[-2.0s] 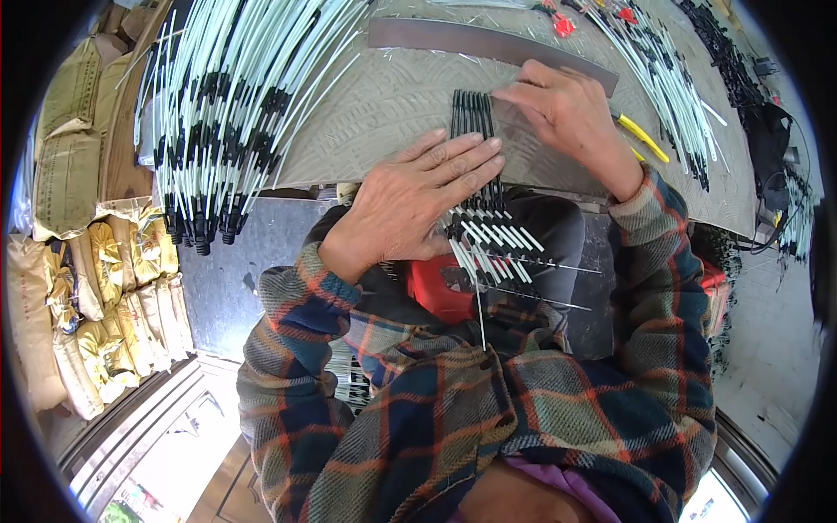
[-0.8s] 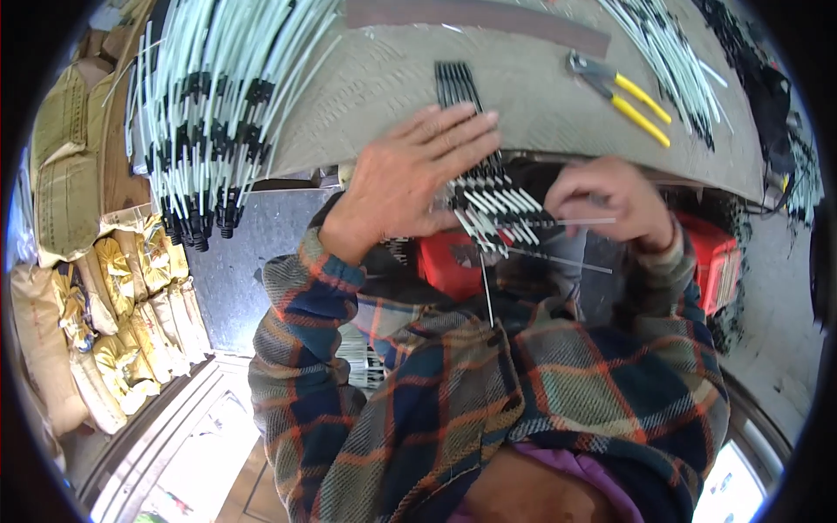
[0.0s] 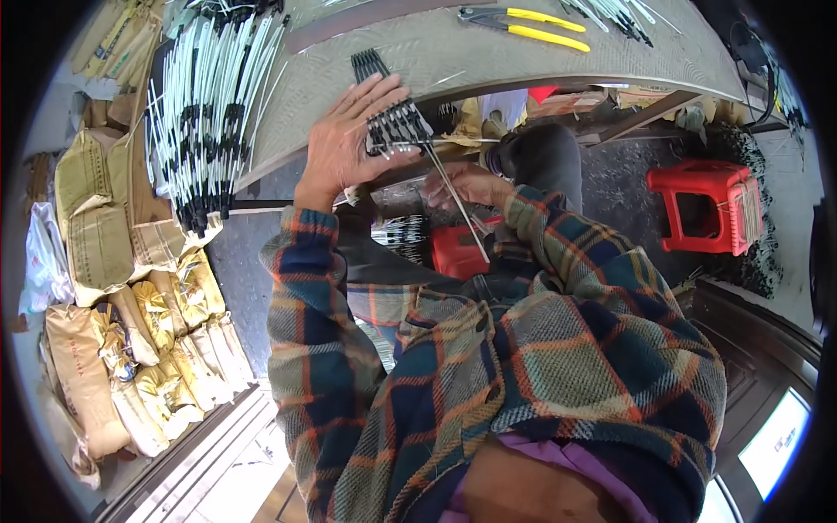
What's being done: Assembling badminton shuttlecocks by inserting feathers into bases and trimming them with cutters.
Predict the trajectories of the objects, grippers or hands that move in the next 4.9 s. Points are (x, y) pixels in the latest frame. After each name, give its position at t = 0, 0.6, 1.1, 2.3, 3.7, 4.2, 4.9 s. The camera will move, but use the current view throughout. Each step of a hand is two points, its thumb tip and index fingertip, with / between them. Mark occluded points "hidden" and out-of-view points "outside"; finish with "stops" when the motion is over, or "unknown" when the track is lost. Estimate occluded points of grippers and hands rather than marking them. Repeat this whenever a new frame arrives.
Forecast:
bundle of white ribs with black fittings: (400, 131) (398, 121) (388, 106) (386, 116) (378, 99) stops
left hand: (411, 150)/(406, 93) (408, 144)/(406, 91) (422, 136)/(400, 87) (427, 134)/(393, 89) (391, 135)/(386, 119) (396, 131)/(397, 109) (401, 127)/(395, 94)
right hand: (441, 197)/(427, 192) (419, 154)/(457, 138) (439, 177)/(466, 154) (395, 99)/(383, 75) (389, 127)/(364, 134) (395, 125)/(360, 131) (394, 131)/(361, 126)

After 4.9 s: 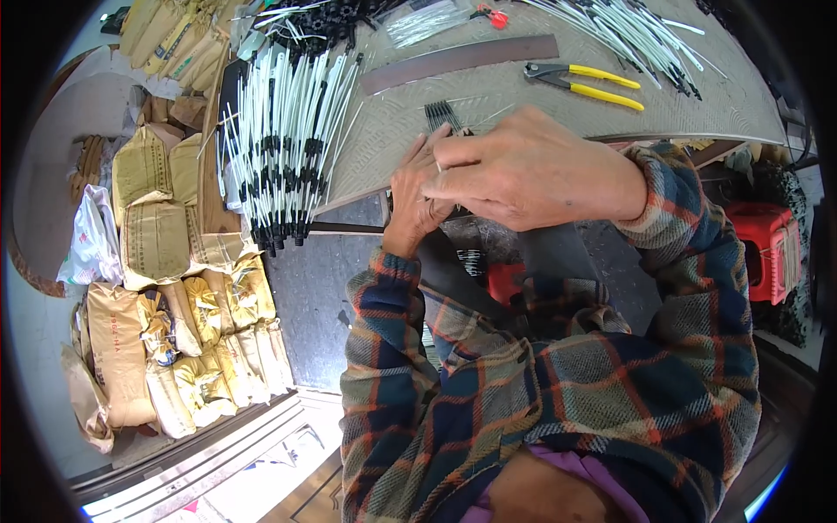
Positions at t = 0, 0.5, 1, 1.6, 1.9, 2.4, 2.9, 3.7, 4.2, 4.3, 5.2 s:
bundle of white ribs with black fittings: (454, 154) (460, 175) (471, 160) (472, 156) (474, 158) (574, 203) (574, 231) (580, 228) (562, 260) (554, 267) (537, 257)
black plastic hub: hidden hidden hidden hidden hidden hidden hidden outside (496, 198) (502, 204) (476, 212)
left hand: (472, 181)/(466, 145) (493, 216)/(459, 148) (491, 187)/(473, 141) (490, 191)/(469, 146) (481, 184)/(462, 143) (564, 249)/(568, 206) (514, 219)/(518, 194) outside (506, 206)/(505, 180) (499, 208)/(502, 187) (452, 209)/(474, 192)
right hand: (470, 194)/(442, 188) (449, 146)/(444, 139) (520, 211)/(545, 110) (466, 180)/(452, 160) (452, 188)/(433, 165) (554, 211)/(519, 176) (561, 219)/(546, 210) (567, 225)/(548, 212) (558, 239)/(539, 242) (552, 242)/(532, 242) (521, 256)/(504, 242)

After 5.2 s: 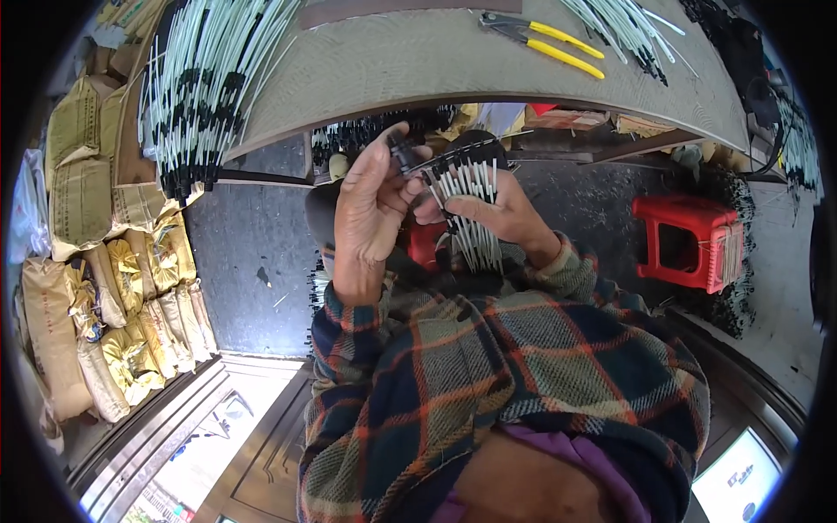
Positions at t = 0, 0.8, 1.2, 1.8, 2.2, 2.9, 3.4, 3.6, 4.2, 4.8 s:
bundle of white ribs with black fittings: (468, 207) (471, 204) (472, 203) (471, 202) (472, 206) (474, 204) (467, 213) (469, 211) (473, 215) (482, 230)
black plastic hub: (403, 153) (402, 155) (412, 151) (421, 156) (420, 155) (417, 163) (412, 162) (417, 164) (421, 174) (433, 201)
left hand: (375, 146)/(402, 132) (426, 181)/(387, 137) (426, 177)/(393, 138) (430, 185)/(401, 142) (430, 179)/(401, 141) (421, 180)/(405, 146) (416, 182)/(400, 147) (423, 185)/(406, 149) (418, 195)/(413, 157) (429, 223)/(436, 180)
right hand: (450, 204)/(432, 189) (448, 210)/(439, 188) (449, 209)/(441, 189) (451, 209)/(441, 179) (450, 215)/(441, 192) (463, 205)/(453, 145) (494, 152)/(462, 151) (455, 205)/(460, 151) (451, 208)/(454, 185) (465, 224)/(459, 183)

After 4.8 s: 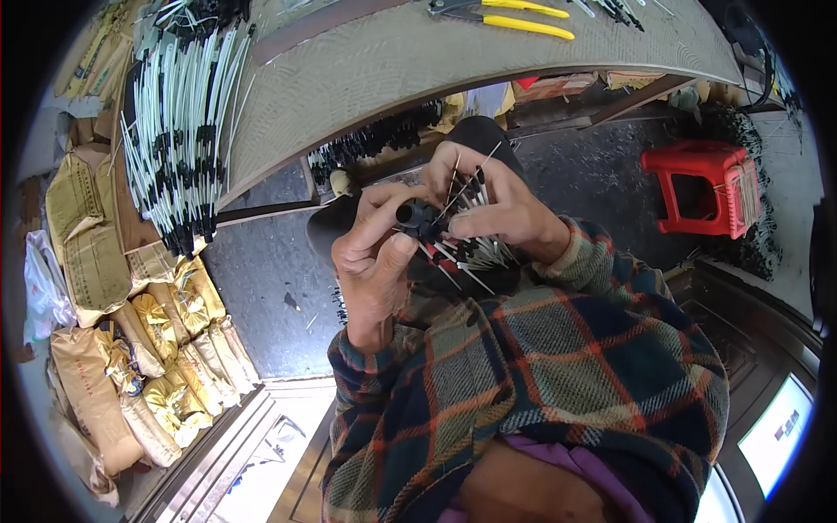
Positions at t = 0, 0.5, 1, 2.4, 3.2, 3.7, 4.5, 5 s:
bundle of white ribs with black fittings: (471, 235) (460, 242) (464, 254) (479, 224) (447, 210) (455, 221) (431, 225) (426, 220)
black plastic hub: (415, 217) (399, 225) (415, 238) (434, 193) (390, 187) (398, 193) (371, 207) (365, 206)
left hand: (413, 241)/(415, 194) (393, 246)/(398, 207) (402, 258)/(420, 219) (444, 226)/(422, 169) (402, 204)/(386, 168) (413, 211)/(385, 171) (389, 220)/(374, 184) (371, 222)/(366, 184)
right hand: (451, 234)/(440, 190) (437, 238)/(439, 219) (452, 253)/(440, 226) (445, 240)/(472, 208) (436, 204)/(427, 190) (434, 223)/(427, 196) (434, 234)/(427, 196) (425, 215)/(412, 189)

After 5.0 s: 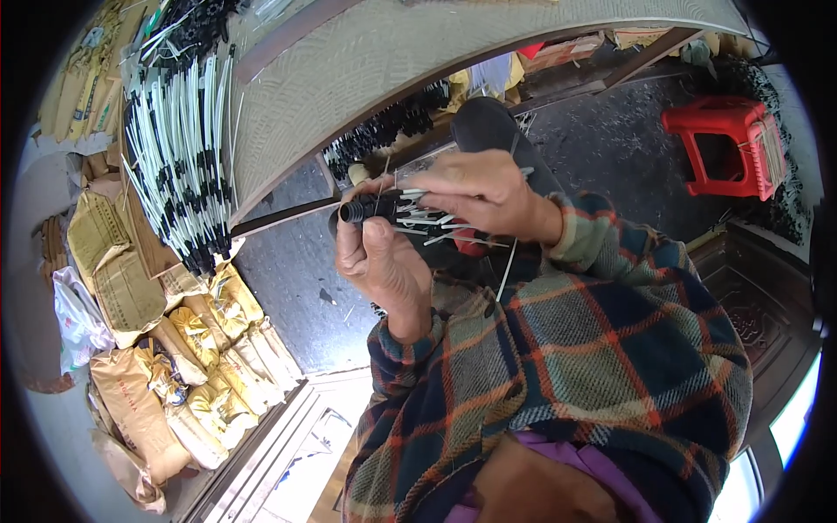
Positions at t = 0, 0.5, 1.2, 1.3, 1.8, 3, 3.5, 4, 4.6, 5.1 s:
bundle of white ribs with black fittings: (425, 216) (429, 219) (428, 227) (429, 228) (434, 222) (451, 232) (356, 301) (370, 299) (355, 290) (356, 286)
black plastic hub: (361, 209) (369, 213) (366, 233) (368, 233) (386, 234) (372, 260) (342, 299) (365, 298) (349, 291) (353, 285)
yellow-handled cutters: outside outside outside outside outside outside outside (381, 261) (396, 262) (353, 231)
left hand: (366, 227)/(361, 185) (375, 226)/(369, 181) (373, 244)/(383, 197) (376, 243)/(381, 196) (410, 219)/(397, 195) (414, 227)/(380, 231) (362, 266)/(338, 270) (391, 270)/(347, 274) (373, 267)/(334, 269) (372, 268)/(335, 268)
right hand: (426, 209)/(406, 185) (436, 212)/(418, 188) (437, 227)/(438, 217) (437, 225)/(437, 215) (453, 224)/(443, 212) (458, 143)/(439, 134) (494, 21)/(501, 12) (451, 204)/(408, 186) (437, 231)/(416, 221) (360, 160)/(322, 178)

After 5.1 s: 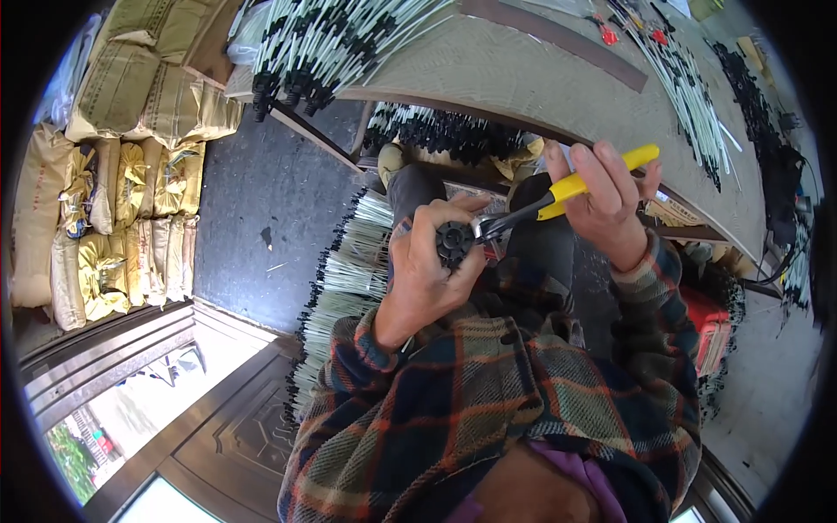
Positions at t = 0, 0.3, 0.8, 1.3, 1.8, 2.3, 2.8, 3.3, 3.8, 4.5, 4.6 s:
bundle of white ribs with black fittings: (456, 245) (448, 245) (457, 282) (453, 285) (454, 277) (456, 260) (477, 258) (444, 265) (490, 257) (421, 292) (416, 290)
black plastic hub: (454, 242) (442, 242) (453, 278) (450, 282) (451, 273) (453, 256) (475, 251) (439, 239) (544, 247) (401, 295) (396, 293)
yellow-handled cutters: (549, 204) (533, 211) (544, 287) (550, 300) (550, 295) (536, 254) (548, 296) (527, 220) (540, 198) (502, 252) (508, 251)
left hand: (476, 240)/(463, 216) (468, 243)/(452, 213) (495, 304)/(498, 245) (482, 344)/(499, 261) (484, 339)/(506, 263) (500, 294)/(490, 234) (492, 326)/(515, 228) (419, 337)/(470, 156) (395, 300)/(370, 207) (459, 287)/(443, 272) (455, 286)/(437, 272)
right hand: (544, 159)/(540, 148) (543, 182)/(537, 172) (581, 295)/(559, 289) (597, 322)/(547, 309) (593, 315)/(550, 287) (562, 267)/(552, 242) (584, 311)/(580, 345) (523, 266)/(509, 285) (506, 245)/(500, 234) (505, 244)/(500, 221) (528, 218)/(519, 195)

